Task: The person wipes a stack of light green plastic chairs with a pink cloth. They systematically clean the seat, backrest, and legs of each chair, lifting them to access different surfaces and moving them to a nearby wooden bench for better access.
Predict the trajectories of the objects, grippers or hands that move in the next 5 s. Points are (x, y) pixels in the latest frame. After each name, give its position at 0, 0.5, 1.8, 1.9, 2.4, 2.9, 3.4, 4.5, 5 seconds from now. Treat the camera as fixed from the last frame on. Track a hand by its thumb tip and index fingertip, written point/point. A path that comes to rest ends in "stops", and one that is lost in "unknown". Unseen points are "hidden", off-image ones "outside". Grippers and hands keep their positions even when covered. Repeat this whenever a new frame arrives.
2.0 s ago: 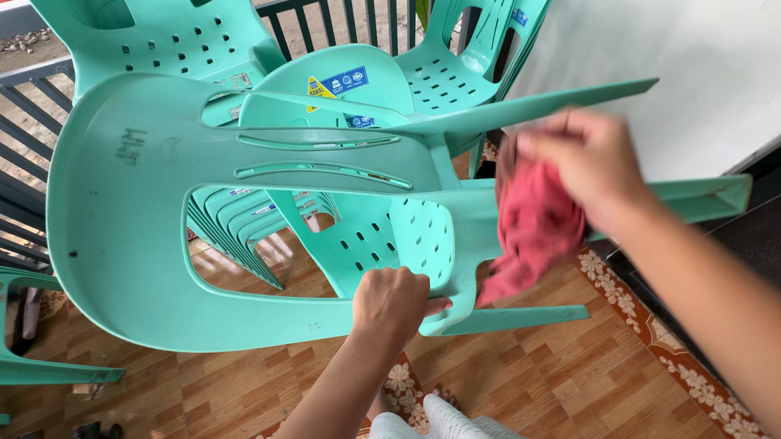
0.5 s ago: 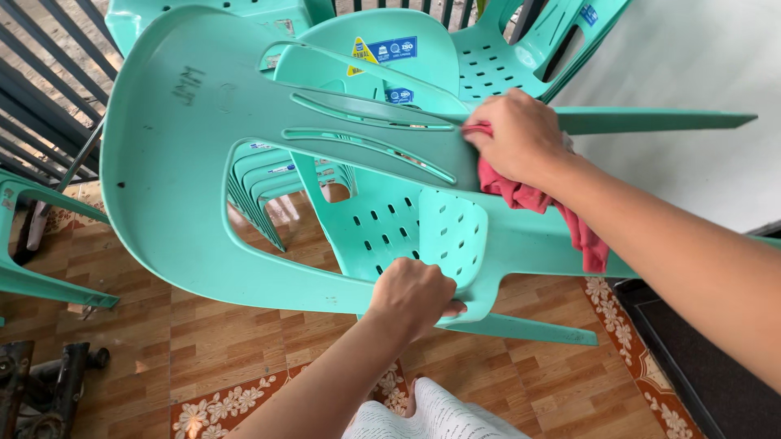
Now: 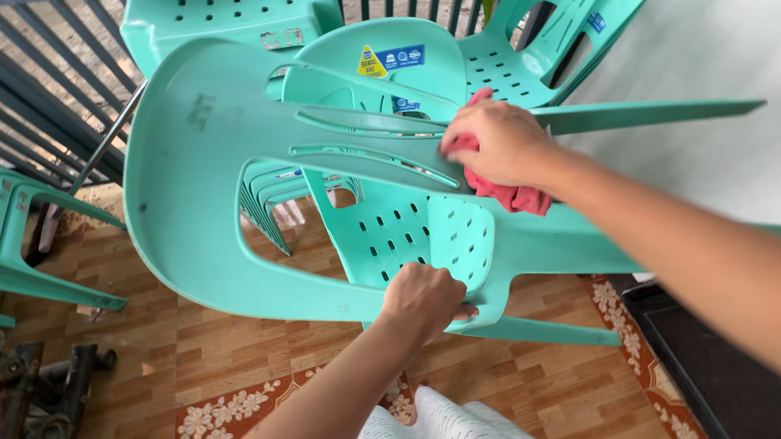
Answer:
pink cloth: (503, 183) (536, 189) (501, 294) (491, 308) (587, 429) (565, 399) (587, 368) (643, 315) (558, 191)
light green plastic chair: (421, 195) (428, 195) (400, 288) (407, 291) (429, 290) (407, 282) (424, 255) (390, 192) (387, 144)
left hand: (472, 318)/(437, 314) (476, 322)/(436, 314) (444, 225)/(410, 230) (443, 230)/(403, 231) (415, 216)/(384, 219) (250, 322)/(244, 327) (387, 341)/(399, 349) (217, 323)/(247, 319) (284, 230)/(290, 247)
right hand: (456, 160)/(452, 154) (507, 197)/(490, 191) (458, 215)/(458, 206) (459, 254)/(459, 229) (508, 356)/(489, 337) (462, 326)/(480, 317) (491, 283)/(487, 272) (558, 196)/(563, 223) (495, 115)/(498, 145)

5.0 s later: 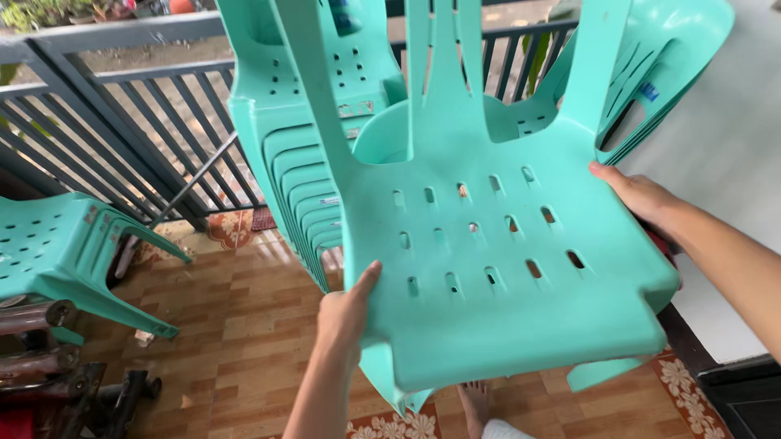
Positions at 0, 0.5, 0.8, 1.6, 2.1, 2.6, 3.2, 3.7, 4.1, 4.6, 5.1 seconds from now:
pink cloth: (660, 246) (618, 198) (627, 212) (571, 287) (473, 258) (191, 320) (117, 254) (143, 195) (152, 199) (193, 339) (186, 242)
light green plastic chair: (464, 189) (433, 188) (462, 191) (434, 247) (446, 231) (446, 231) hidden hidden hidden hidden hidden
left hand: (368, 267)/(365, 285) (346, 253)/(350, 294) (390, 245)/(382, 280) (398, 313)/(383, 314) (441, 268)/(402, 255) (181, 314)/(183, 303) (74, 245)/(91, 254) (92, 250)/(105, 255) (120, 278)/(130, 280) (170, 356)/(175, 360) (214, 320)/(219, 319)
right hand: (587, 164)/(583, 195) (550, 137)/(550, 173) (568, 156)/(562, 181) (523, 267)/(531, 270) (417, 240)/(419, 242) (202, 267)/(221, 270) (103, 226)/(106, 239) (131, 180)/(145, 194) (143, 195)/(148, 193) (203, 328)/(187, 332) (180, 260)/(168, 254)

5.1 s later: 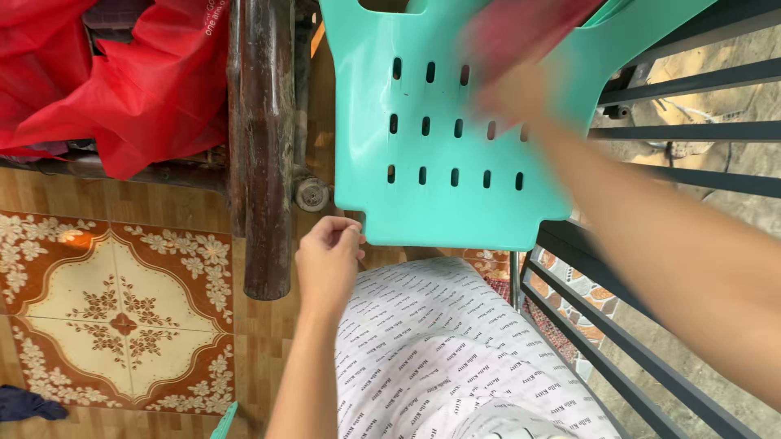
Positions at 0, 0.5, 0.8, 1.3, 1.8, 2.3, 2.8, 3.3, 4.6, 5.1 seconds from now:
pink cloth: (519, 34) (428, 14) (339, 119) (398, 47) (505, 202) (524, 150) (474, 34) (343, 172) (410, 244) (417, 114)
left hand: (352, 230)/(359, 231) (268, 217)/(273, 218) (311, 214)/(315, 210) (365, 217)/(355, 175) (402, 222)/(399, 167) (404, 217)/(404, 162) (345, 185)/(339, 165) (291, 171)/(293, 161) (301, 159)/(299, 155) (284, 67)/(238, 20)
right hand: (469, 48)/outside (452, 20)/outside (371, 175)/(355, 161) (425, 91)/(410, 44) (493, 228)/(498, 187) (510, 197)/(508, 152) (455, 46)/(485, 11) (366, 199)/(343, 177) (445, 236)/(434, 220) unknown

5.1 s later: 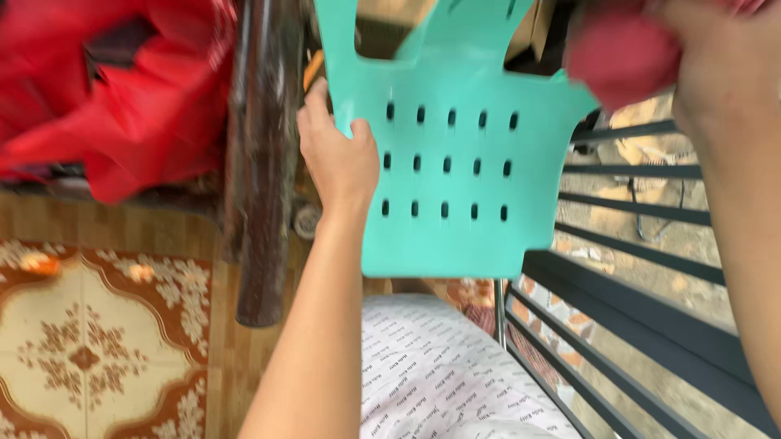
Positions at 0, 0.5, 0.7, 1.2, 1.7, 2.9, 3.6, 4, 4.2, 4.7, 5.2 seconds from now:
pink cloth: (459, 182) outside outside outside (427, 99) (522, 70) (594, 140) (545, 178) (539, 205) (532, 205) (604, 221)
light green plastic chair: (451, 128) (451, 128) (451, 128) (451, 128) (451, 128) (451, 128) (451, 128) (451, 128) (461, 153) (444, 161) (471, 147)
left hand: (353, 126)/(322, 83) outside outside outside (404, 75)/(377, 57) (514, 131)/(532, 73) (601, 129)/(622, 68) (432, 195)/(413, 164) (393, 207)/(361, 193) (377, 191)/(354, 210) (400, 195)/(380, 198)

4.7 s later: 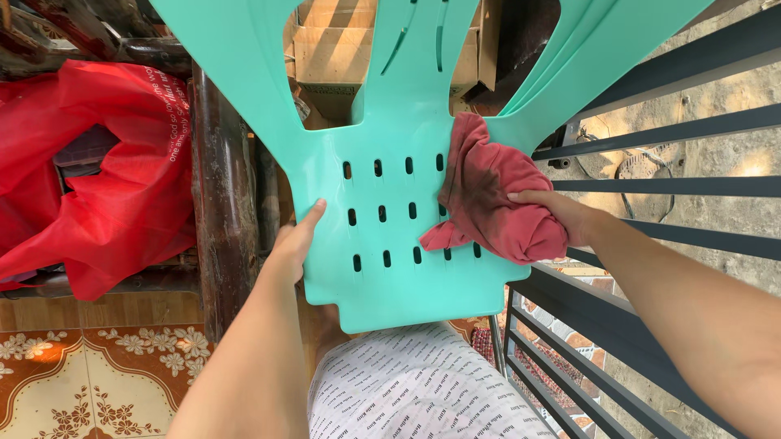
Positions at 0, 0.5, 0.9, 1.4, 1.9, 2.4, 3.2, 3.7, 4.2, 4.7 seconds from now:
pink cloth: (494, 198) (555, 212) outside outside outside outside outside hidden hidden outside
light green plastic chair: (409, 159) (448, 220) hidden hidden hidden hidden hidden hidden hidden hidden
left hand: (325, 203)/(312, 223) (318, 215)/(313, 215) (365, 226)/(346, 234) unknown
right hand: (513, 199)/(505, 208) (592, 218)/(563, 220) outside unknown

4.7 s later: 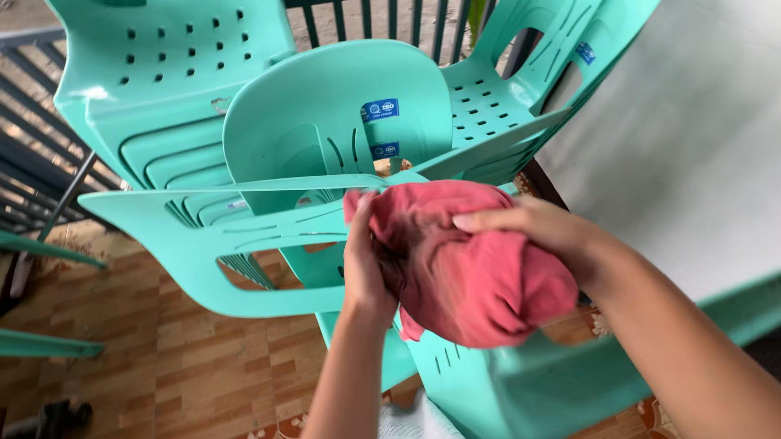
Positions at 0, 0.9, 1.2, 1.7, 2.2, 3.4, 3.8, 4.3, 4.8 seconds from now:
pink cloth: (464, 262) (470, 214) (443, 174) (482, 215) (418, 174) (249, 167) (237, 169) (536, 202) (517, 224)
light green plastic chair: (384, 274) (395, 262) (389, 256) (386, 256) (367, 252) (384, 239) (359, 236) (359, 230) (411, 251)
left hand: (364, 202)/(389, 195) (386, 166)/(400, 180) (385, 169)/(393, 178) (369, 160)/(387, 178) (265, 181)/(290, 181) (100, 182)/(143, 193) (125, 186)/(158, 193) (121, 186)/(152, 189) (458, 185)/(431, 219)
right hand: (458, 218)/(440, 218) (437, 223)/(431, 171) (402, 166)/(414, 162) (443, 209)/(448, 179) (384, 185)/(372, 167) (234, 179)/(222, 175) (218, 174)/(220, 157) (488, 226)/(498, 187) (473, 226)/(484, 168)

